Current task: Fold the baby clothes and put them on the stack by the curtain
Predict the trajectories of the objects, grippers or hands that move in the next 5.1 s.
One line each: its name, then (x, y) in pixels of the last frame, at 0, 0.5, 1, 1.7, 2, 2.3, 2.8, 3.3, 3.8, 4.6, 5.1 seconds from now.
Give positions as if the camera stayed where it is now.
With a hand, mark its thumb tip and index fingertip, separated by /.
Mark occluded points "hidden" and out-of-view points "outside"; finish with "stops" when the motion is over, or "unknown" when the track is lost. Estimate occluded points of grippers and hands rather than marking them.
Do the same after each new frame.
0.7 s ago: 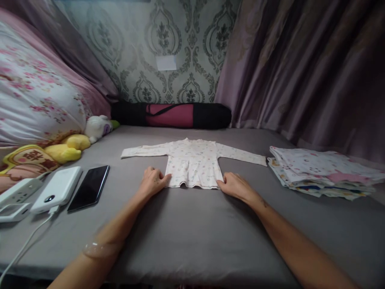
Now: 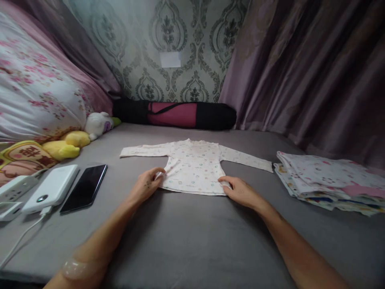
left hand: (165, 176)/(166, 175) (164, 181)/(164, 181) (210, 190)/(211, 189) (232, 189)/(229, 193) (233, 190)/(231, 195) (235, 198)/(232, 199) (248, 222)/(247, 200) (177, 170)/(177, 170) (164, 174)/(163, 174) (161, 179)/(160, 180) (159, 180)/(158, 180)
right hand: (225, 187)/(217, 181) (227, 190)/(225, 191) (230, 163)/(228, 164) (230, 159)/(225, 159) (233, 158)/(226, 157) (233, 158)/(227, 157) (206, 157)/(211, 151) (206, 157)/(210, 151) (171, 153)/(171, 148) (170, 147)/(174, 142) (171, 184)/(171, 171)

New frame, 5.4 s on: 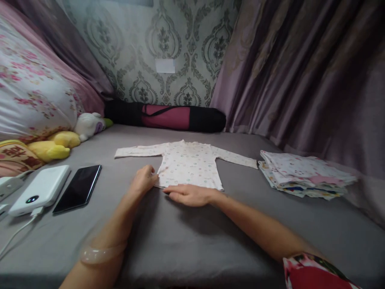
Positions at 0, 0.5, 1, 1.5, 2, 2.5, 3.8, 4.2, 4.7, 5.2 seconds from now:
left hand: (158, 173)/(156, 172) (178, 177)/(175, 167) (180, 181)/(173, 167) (168, 174)/(171, 169) (161, 177)/(168, 169) (162, 176)/(168, 170) (181, 156)/(184, 154) (198, 143)/(197, 142) (197, 144)/(197, 142) (209, 145)/(210, 144)
right hand: (170, 194)/(161, 190) (194, 167)/(196, 159) (198, 193)/(193, 182) (202, 208)/(197, 191) (202, 209)/(197, 192) (239, 181)/(227, 164) (218, 149)/(215, 150) (209, 153)/(207, 150) (208, 155)/(206, 149) (242, 156)/(240, 154)

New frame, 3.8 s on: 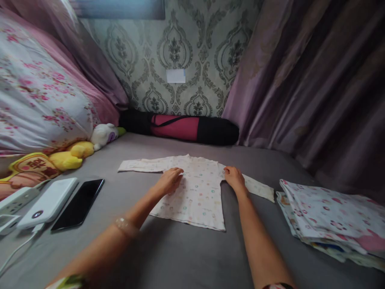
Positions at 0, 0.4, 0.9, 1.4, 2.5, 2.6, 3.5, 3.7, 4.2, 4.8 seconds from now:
left hand: (181, 177)/(185, 174) (203, 161)/(202, 159) (202, 160)/(203, 158) (214, 165)/(216, 163) (222, 181)/(222, 168) (222, 182)/(223, 169) (181, 164)/(180, 165) (178, 162)/(177, 163) (181, 163)/(181, 159) (177, 167)/(183, 164)
right hand: (226, 170)/(222, 170) (214, 173)/(212, 170) (213, 176)/(211, 167) (254, 181)/(252, 177) (256, 158)/(258, 159) unknown

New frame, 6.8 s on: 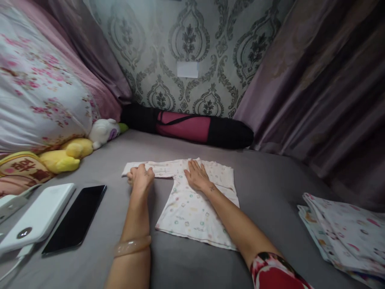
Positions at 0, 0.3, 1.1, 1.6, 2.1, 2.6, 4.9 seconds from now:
white patterned long-sleeve baby shirt: (197, 199) (200, 199) (196, 197) (195, 196) (196, 196) (196, 197) (206, 199)
left hand: (150, 168)/(146, 167) (136, 170)/(126, 171) (130, 163)/(127, 162) (130, 162)/(127, 156) (133, 162)/(128, 156) (146, 150)/(142, 144) (193, 172)/(192, 165)
right hand: (185, 171)/(188, 162) (185, 169)/(187, 163) (169, 163)/(164, 159) (166, 160)/(166, 161) (176, 164)/(175, 161) (165, 172)/(171, 162) (220, 173)/(217, 168)

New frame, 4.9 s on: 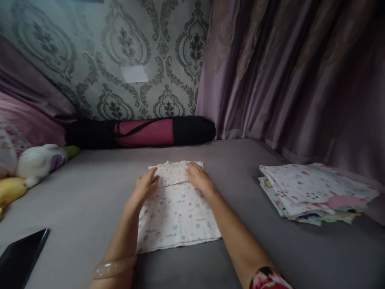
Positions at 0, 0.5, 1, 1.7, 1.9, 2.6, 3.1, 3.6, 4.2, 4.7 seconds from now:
white patterned long-sleeve baby shirt: (176, 201) (176, 201) (176, 201) (176, 201) (176, 201) (176, 201) (176, 201) (176, 201) (173, 210) (173, 207)
left hand: (160, 177)/(159, 170) (170, 179)/(168, 172) (170, 178)/(161, 171) (171, 172)/(167, 164) (170, 172)/(166, 165) (175, 172)/(172, 165) (174, 184)/(172, 174) (162, 213)/(163, 196) (127, 265)/(139, 255) (129, 241)/(133, 238)
right hand: (188, 170)/(185, 166) (172, 180)/(169, 172) (183, 176)/(187, 166) (190, 168)/(193, 161) (190, 169)/(195, 162) (184, 172)/(184, 165) (176, 181)/(174, 172) (186, 209)/(183, 193) (213, 246)/(203, 242) (217, 230)/(204, 225)

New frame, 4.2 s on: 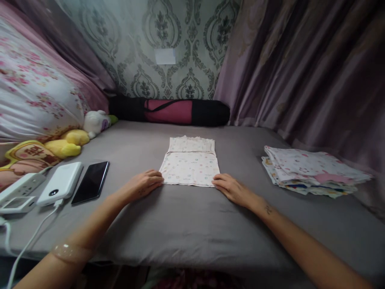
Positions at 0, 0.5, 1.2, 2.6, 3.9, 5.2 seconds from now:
white patterned long-sleeve baby shirt: (191, 161) (191, 161) (192, 160) (193, 146) stops
left hand: (161, 184)/(166, 184) (161, 175)/(162, 176) (163, 175)/(166, 175) (173, 137)/(173, 138) (191, 146)/(190, 140) (188, 142)/(185, 136)
right hand: (217, 187)/(210, 186) (220, 181)/(211, 177) (221, 182)/(214, 179) (214, 138)/(214, 139) (192, 147)/(191, 140) (194, 144)/(196, 137)

